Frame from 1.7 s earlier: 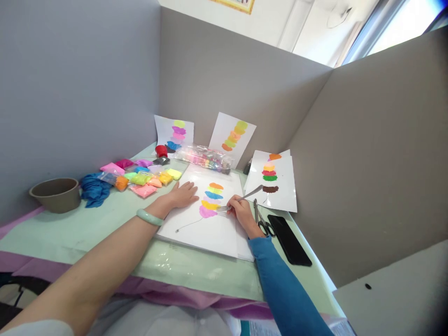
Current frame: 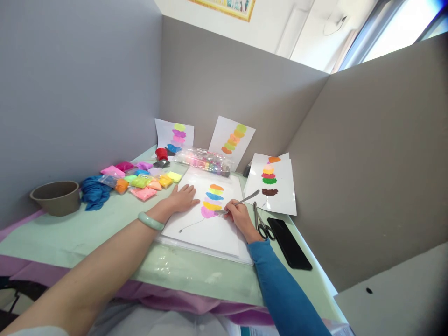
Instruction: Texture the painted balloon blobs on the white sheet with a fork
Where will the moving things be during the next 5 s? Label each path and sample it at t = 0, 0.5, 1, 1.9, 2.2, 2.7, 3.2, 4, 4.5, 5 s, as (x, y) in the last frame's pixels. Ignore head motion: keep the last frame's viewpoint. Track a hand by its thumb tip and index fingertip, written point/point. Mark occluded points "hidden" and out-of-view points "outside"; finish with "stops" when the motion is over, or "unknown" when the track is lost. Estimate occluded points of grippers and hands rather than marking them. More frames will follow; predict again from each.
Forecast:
white sheet with orange, lime, blue, yellow and pink balloon blobs: (211, 207) (211, 207) (211, 207) (211, 207) (215, 209) (209, 202) (204, 196) (203, 198) (216, 191) (215, 192)
metal fork: (237, 204) (237, 204) (251, 200) (256, 198) (256, 199) (266, 200) hidden hidden hidden hidden
right hand: (229, 206)/(226, 210) (229, 206)/(227, 211) (236, 199)/(235, 203) (246, 192)/(243, 197) (246, 192)/(243, 197) (250, 192)/(248, 194) (237, 205)/(233, 198) (232, 199)/(232, 206) (240, 197)/(239, 201) (239, 197)/(238, 202)

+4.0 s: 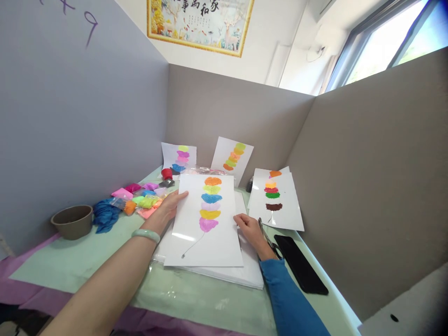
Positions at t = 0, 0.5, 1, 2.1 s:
white sheet with orange, lime, blue, yellow and pink balloon blobs: (207, 217) (220, 208) (219, 210) (208, 186)
left hand: (191, 192)/(190, 190) (198, 202)/(196, 202) (199, 206)/(198, 202) (192, 192)/(189, 188)
right hand: (236, 217)/(236, 224) (243, 213)/(243, 218) (242, 214)/(242, 219) (236, 218)/(227, 207)

